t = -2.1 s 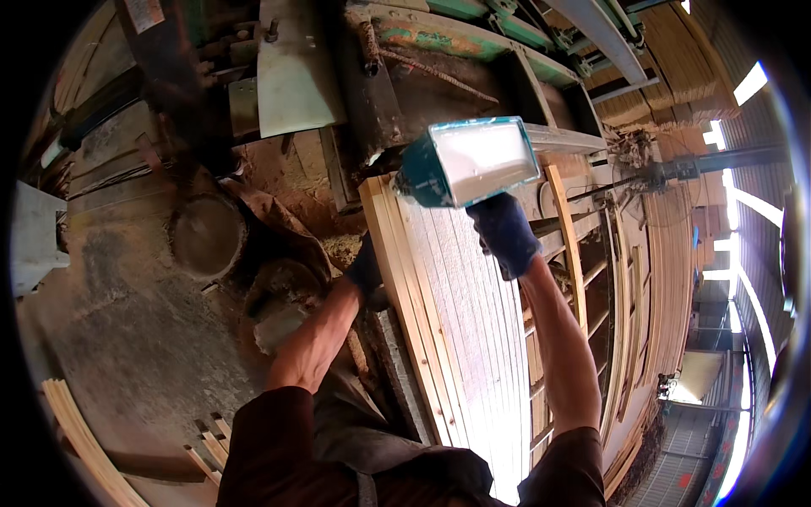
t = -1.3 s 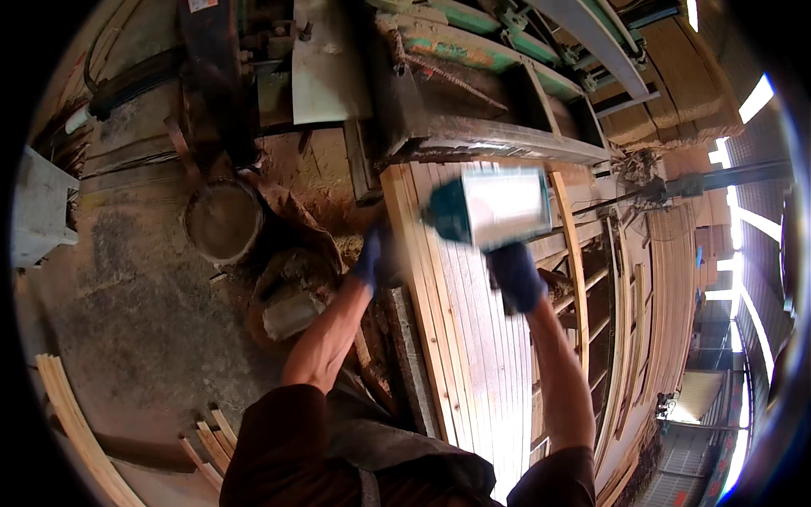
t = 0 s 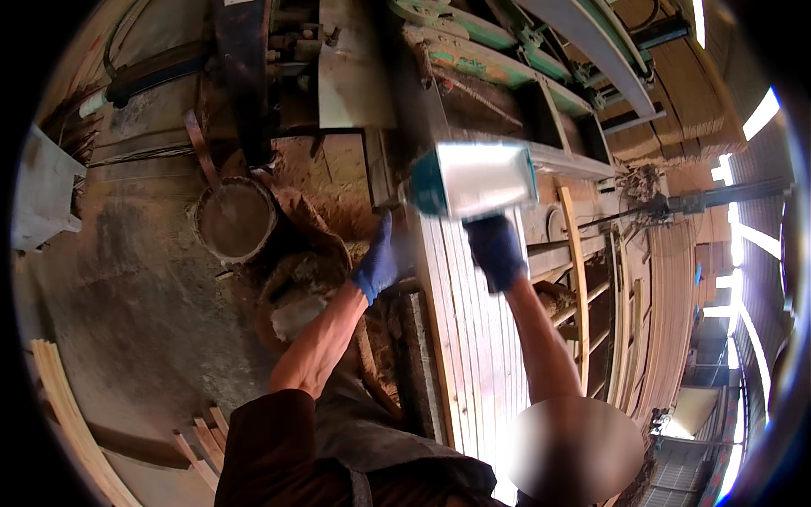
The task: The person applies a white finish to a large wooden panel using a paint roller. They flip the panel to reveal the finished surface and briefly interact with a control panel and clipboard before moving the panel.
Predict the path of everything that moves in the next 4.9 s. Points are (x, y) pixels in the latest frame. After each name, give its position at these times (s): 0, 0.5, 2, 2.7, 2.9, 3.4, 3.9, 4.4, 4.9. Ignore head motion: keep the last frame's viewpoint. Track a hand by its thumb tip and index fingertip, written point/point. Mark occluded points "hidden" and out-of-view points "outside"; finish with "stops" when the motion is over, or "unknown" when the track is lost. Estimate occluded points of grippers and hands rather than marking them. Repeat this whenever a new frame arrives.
teal hopper roller applicator: (471, 180) (487, 341) (529, 415) outside outside (538, 493) (540, 487) outside outside
left hand: (385, 212)/(422, 223) (386, 208)/(425, 223) outside outside outside outside outside outside outside
right hand: (472, 221)/(467, 222) (486, 375)/(483, 375) (540, 428)/(536, 419) outside outside (531, 503)/(528, 496) (531, 493)/(528, 488) outside outside

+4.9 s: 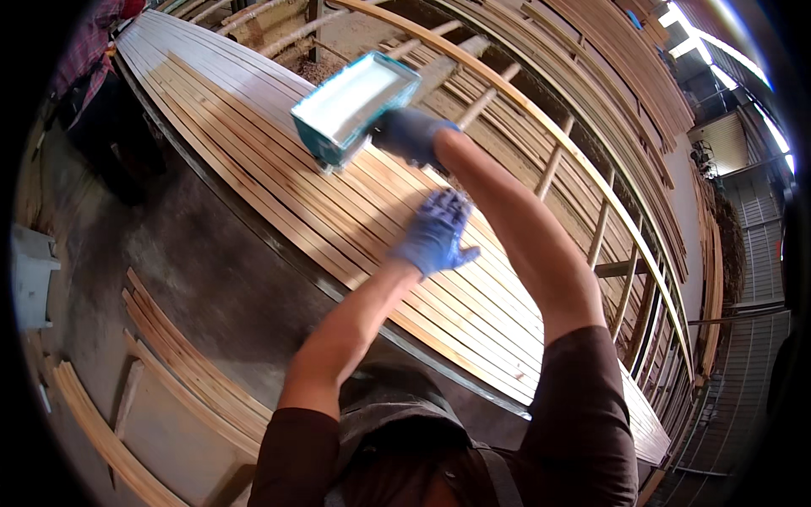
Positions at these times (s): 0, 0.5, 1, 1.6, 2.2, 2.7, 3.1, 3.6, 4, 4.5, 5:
teal hopper roller applicator: (354, 108) (555, 276) (610, 343) (647, 396) (654, 412) (662, 422) (665, 433) (666, 440) (668, 446) stops
left hand: (478, 248)/(467, 196) (591, 382)/(593, 349) (615, 399)/(619, 374) (641, 434)/(645, 415) (649, 440)/(654, 425) (654, 449)/(658, 436) (656, 448)/(660, 438) (658, 458)/(662, 447) (660, 455)/(664, 446) (659, 463)/(663, 453) (661, 470)/(664, 464)
right hand: (379, 137)/(376, 138) (569, 303)/(560, 300) (612, 357)/(604, 351) (648, 404)/(645, 402) (652, 416)/(649, 413) (660, 429)/(658, 427) (663, 436)/(661, 432) (665, 445)/(664, 443) (667, 448)/(665, 446) stops

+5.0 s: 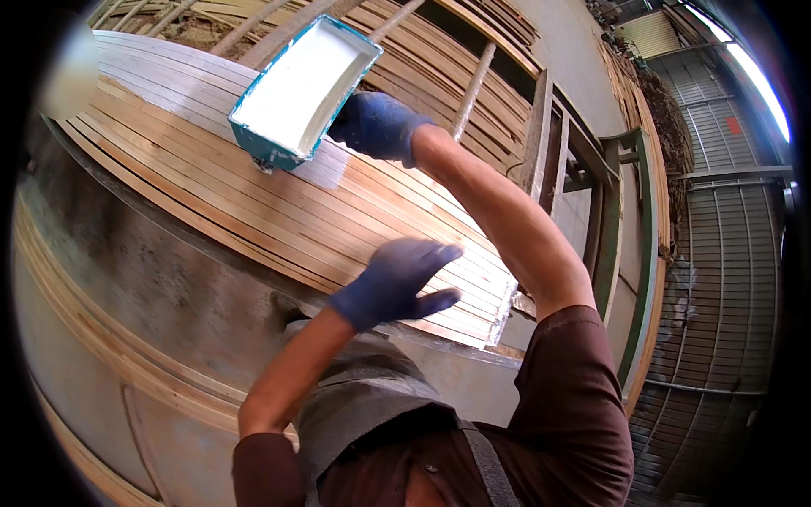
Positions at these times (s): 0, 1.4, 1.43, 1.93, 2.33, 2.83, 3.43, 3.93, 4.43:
teal hopper roller applicator: (303, 95) (250, 84) (233, 90) (534, 279) (542, 311) (166, 136) (486, 301) (509, 287) (490, 272)
left hand: (454, 295)/(457, 252) (265, 385)/(271, 382) (264, 387)/(270, 384) (315, 401)/(319, 404) (304, 410)/(311, 411) (254, 384)/(263, 382) (284, 370)/(291, 371) (300, 368)/(306, 369) (293, 361)/(293, 356)
right hand: (335, 129)/(338, 126) (275, 116)/(283, 112) (278, 121)/(287, 118) (539, 297)/(536, 282) (545, 333)/(541, 314) (204, 166)/(211, 161) (496, 324)/(490, 309) (523, 310)/(522, 303) (498, 299)/(495, 284)

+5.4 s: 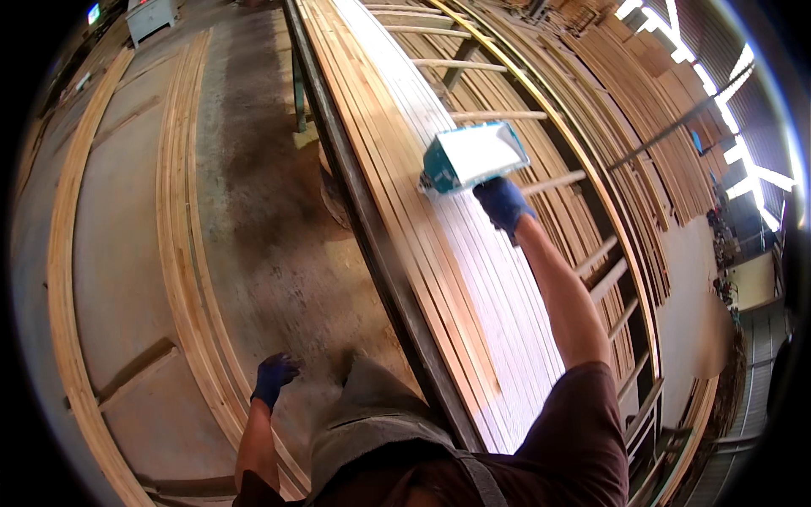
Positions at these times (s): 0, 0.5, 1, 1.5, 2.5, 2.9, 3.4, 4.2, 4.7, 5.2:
teal hopper roller applicator: (473, 158) (373, 41) (384, 81) (506, 441) (400, 58) outside outside outside (352, 46) (357, 47)
left hand: (280, 360)/(288, 360) (231, 344)/(230, 351) (250, 188)/(254, 198) (244, 256)/(243, 265) (203, 167)/(206, 171) (225, 82)/(230, 85) (219, 70)/(223, 73) (235, 36)/(238, 40) (250, 43)/(247, 49) (258, 40)/(255, 47)
right hand: (473, 183)/(475, 187) (375, 55)/(378, 61) (383, 119)/(383, 118) (498, 468)/(502, 464) (397, 66)/(399, 70) outside outside outside (327, 42)/(334, 47) (338, 42)/(339, 53)

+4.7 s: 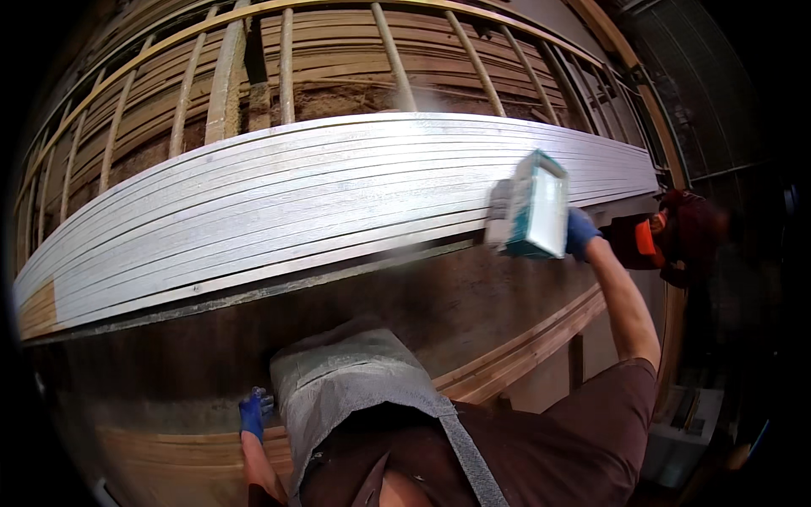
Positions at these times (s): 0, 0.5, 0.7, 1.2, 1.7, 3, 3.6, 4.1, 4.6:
teal hopper roller applicator: (536, 205) (552, 202) (555, 206) (596, 208) (412, 180) hidden hidden hidden hidden
left hand: (257, 390)/(262, 390) (256, 377)/(263, 378) (256, 345)/(263, 349) (348, 372)/(350, 375) (328, 425)/(333, 420) (104, 419)/(105, 413) (54, 380)/(56, 377) (70, 412)/(74, 411) (73, 408)/(75, 405)
right hand: (553, 234)/(554, 226) (566, 222)/(568, 223) (571, 231)/(572, 227) (580, 219)/(578, 211) (445, 201)/(441, 196) unknown

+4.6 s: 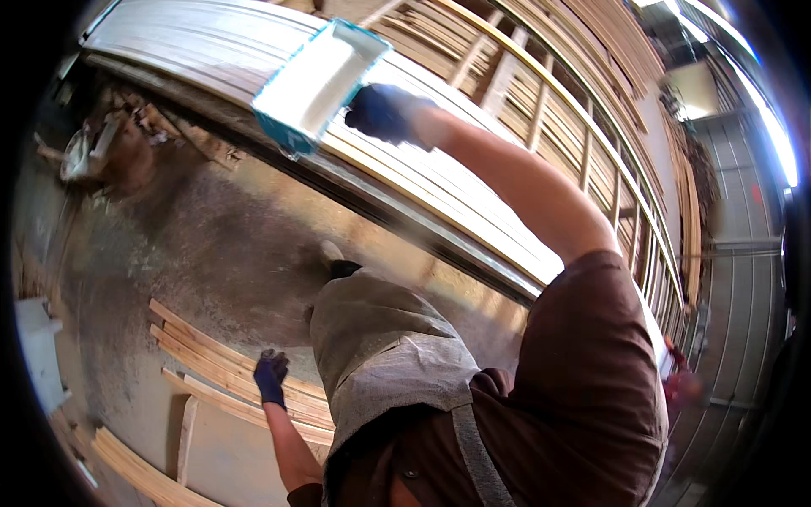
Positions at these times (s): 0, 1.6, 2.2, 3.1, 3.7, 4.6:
teal hopper roller applicator: (319, 89) (621, 371) (602, 334) (558, 131) outside outside
left hand: (272, 355)/(277, 349) (409, 378)/(405, 374) (390, 372)/(386, 366) (306, 356)/(312, 356) (233, 286)/(244, 289) (139, 221)/(148, 224)
right hand: (353, 117)/(357, 121) (621, 368)/(619, 368) (605, 351)/(605, 352) (562, 154)/(558, 153) (421, 13)/(425, 17) (278, 5)/(282, 8)

